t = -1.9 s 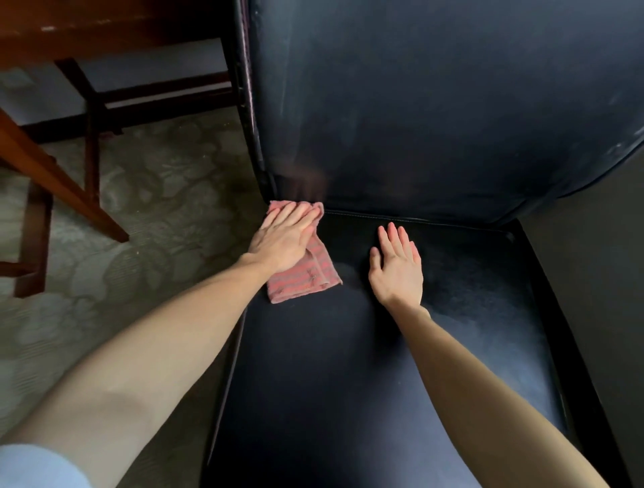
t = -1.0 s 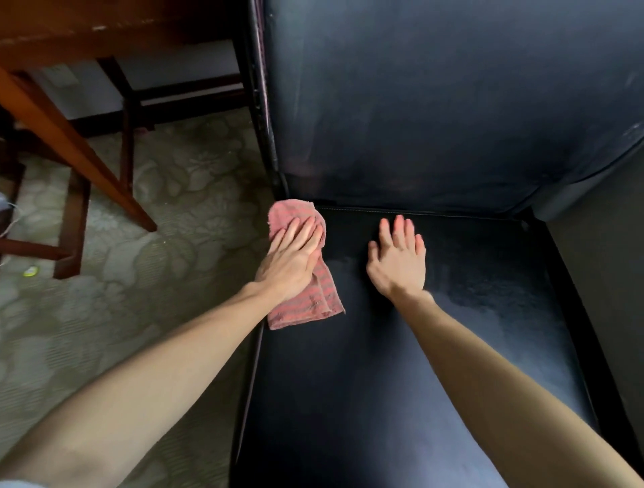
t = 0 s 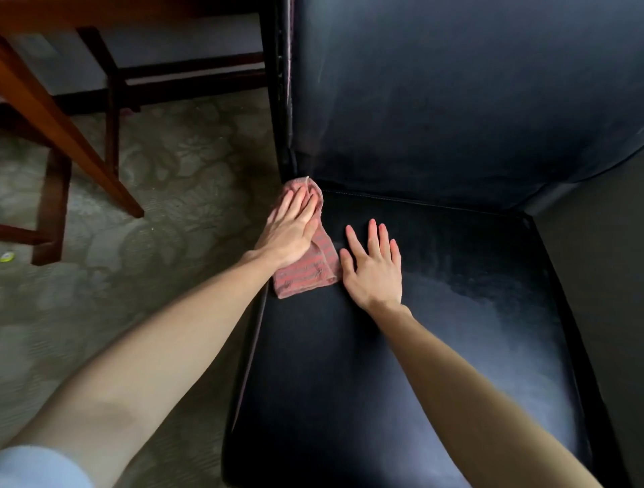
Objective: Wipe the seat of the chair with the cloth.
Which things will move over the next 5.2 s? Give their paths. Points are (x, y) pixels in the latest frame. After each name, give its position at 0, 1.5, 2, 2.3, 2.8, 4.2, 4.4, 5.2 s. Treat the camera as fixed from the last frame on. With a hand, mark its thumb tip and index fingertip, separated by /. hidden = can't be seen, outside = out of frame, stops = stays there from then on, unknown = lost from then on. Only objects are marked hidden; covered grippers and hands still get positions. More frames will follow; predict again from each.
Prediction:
pink cloth: (305, 241) (285, 314) (286, 312) (282, 369) (287, 337) (284, 417) (281, 483) (292, 448)
left hand: (314, 215)/(313, 191) (291, 294)/(286, 262) (293, 290)/(283, 258) (292, 350)/(282, 310) (293, 320)/(280, 284) (301, 406)/(274, 355) outside/(271, 411) (305, 431)/(267, 379)
right hand: (346, 250)/(352, 226) (324, 296)/(327, 269) (323, 313)/(328, 281) (319, 315)/(328, 281) (324, 335)/(335, 299) (318, 364)/(331, 323) (320, 364)/(331, 324) (322, 369)/(333, 329)

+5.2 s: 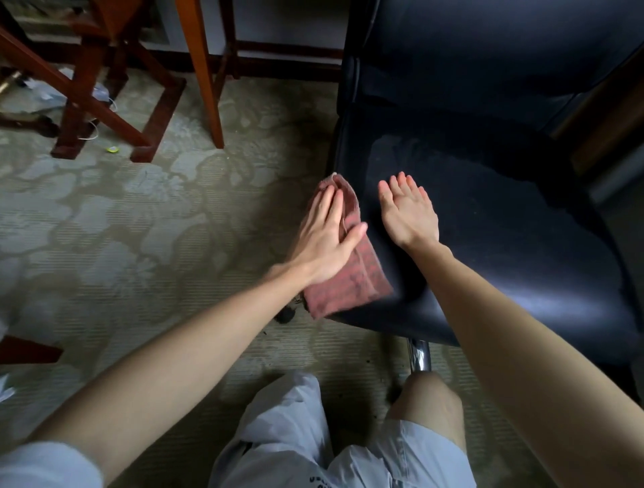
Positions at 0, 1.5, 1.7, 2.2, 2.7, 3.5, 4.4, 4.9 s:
pink cloth: (342, 250) (355, 178) (353, 187) (361, 149) (356, 160) (354, 187) (370, 138) (413, 133)
left hand: (362, 222)/(336, 188) (366, 153)/(360, 136) (365, 157)/(358, 138) (371, 125)/(366, 111) (370, 136)/(363, 118) (368, 159)/(360, 138) (382, 114)/(380, 98) (434, 113)/(431, 101)
right hand: (384, 185)/(395, 176) (404, 157)/(410, 150) (400, 147)/(406, 132) (406, 143)/(407, 133) (404, 153)/(400, 139) (404, 153)/(401, 138) (439, 136)/(450, 123) (464, 135)/(467, 134)

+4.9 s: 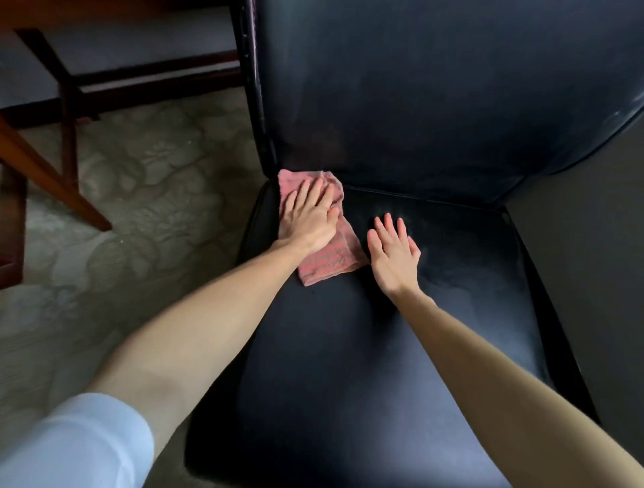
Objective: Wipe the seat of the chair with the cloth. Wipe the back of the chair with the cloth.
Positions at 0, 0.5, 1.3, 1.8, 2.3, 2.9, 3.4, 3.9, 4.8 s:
pink cloth: (318, 228) (329, 220) (451, 255) (452, 251) (466, 255) (502, 277) (509, 294) (508, 295) outside
left hand: (333, 204)/(327, 181) (303, 218)/(302, 178) (354, 240)/(348, 189) (362, 215)/(338, 195) (415, 243)/(402, 209) (417, 246)/(407, 211) (418, 246)/(409, 211) (465, 287)/(463, 240) outside/(633, 143)
right hand: (373, 232)/(377, 216) (315, 200)/(318, 176) (431, 226)/(441, 205) (433, 225)/(442, 205) (447, 227)/(456, 207) (494, 246)/(511, 230) (517, 263)/(537, 253) (517, 264)/(530, 249) outside

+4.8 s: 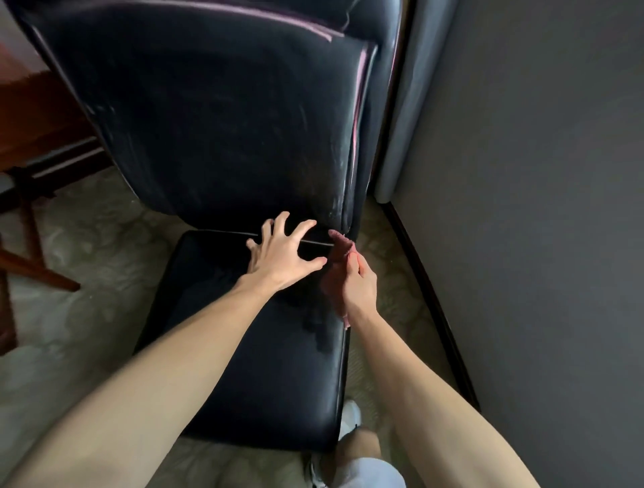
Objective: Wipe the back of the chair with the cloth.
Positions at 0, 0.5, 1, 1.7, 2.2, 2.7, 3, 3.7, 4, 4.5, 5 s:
pink cloth: (339, 277) (369, 191) (409, 64) outside (402, 17) outside outside outside outside (356, 4) outside
left hand: (324, 258)/(311, 219) (338, 155)/(320, 97) outside outside outside outside outside outside outside outside outside
right hand: (354, 249)/(334, 236) (395, 154)/(377, 137) (441, 13)/outside outside outside outside outside outside outside outside outside

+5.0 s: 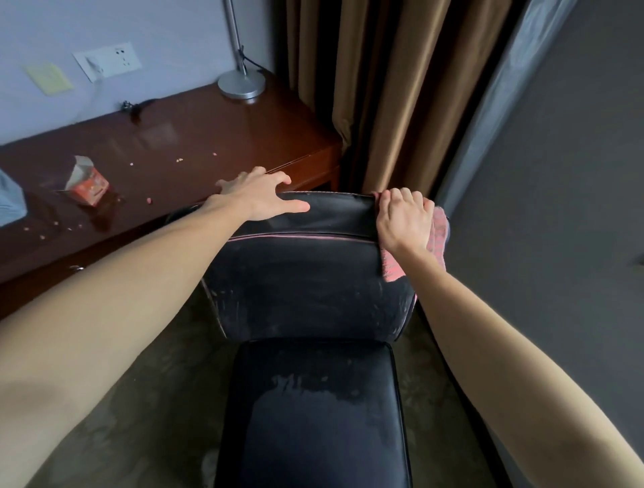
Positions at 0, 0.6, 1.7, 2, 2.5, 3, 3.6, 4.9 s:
pink cloth: (413, 238) (387, 233) (342, 229) (365, 229) (358, 227) (397, 236) (403, 236) (279, 225)
left hand: (310, 203)/(289, 180) (307, 201)/(288, 195) (284, 210)/(270, 186) (284, 210)/(272, 183) (273, 205)/(260, 177) (282, 208)/(269, 178) (284, 205)/(269, 178) (220, 212)/(197, 218)
right hand: (388, 192)/(389, 207) (373, 189)/(374, 205) (301, 187)/(306, 197) (348, 187)/(350, 201) (330, 188)/(332, 193) (389, 194)/(388, 207) (401, 192)/(397, 209) (233, 189)/(242, 197)

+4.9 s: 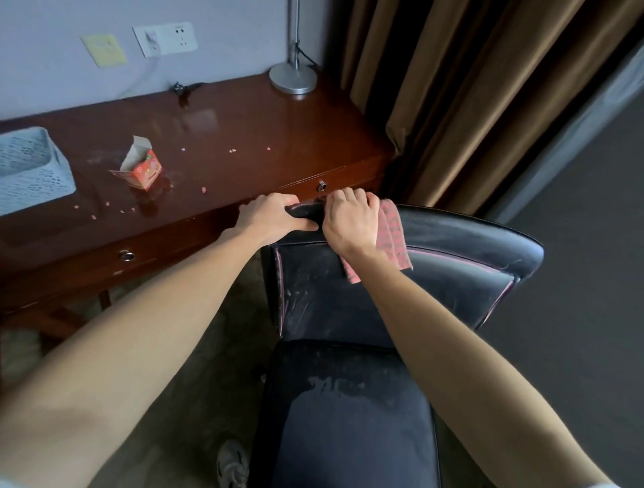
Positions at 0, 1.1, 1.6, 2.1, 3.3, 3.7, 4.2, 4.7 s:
pink cloth: (375, 238) (352, 238) (358, 235) (345, 236) (366, 238) (409, 243) (506, 262) (449, 245)
left hand: (320, 220)/(296, 223) (289, 231)/(280, 227) (291, 227)/(283, 224) (290, 228)/(284, 223) (283, 231)/(276, 232) (355, 183)/(347, 184) (381, 186)/(356, 175) (375, 187)/(351, 172)
right hand: (336, 198)/(336, 204) (314, 205)/(316, 210) (322, 203)/(325, 211) (294, 201)/(298, 208) (339, 201)/(343, 210) (384, 203)/(382, 213) (513, 219)/(499, 237) (431, 204)/(426, 218)

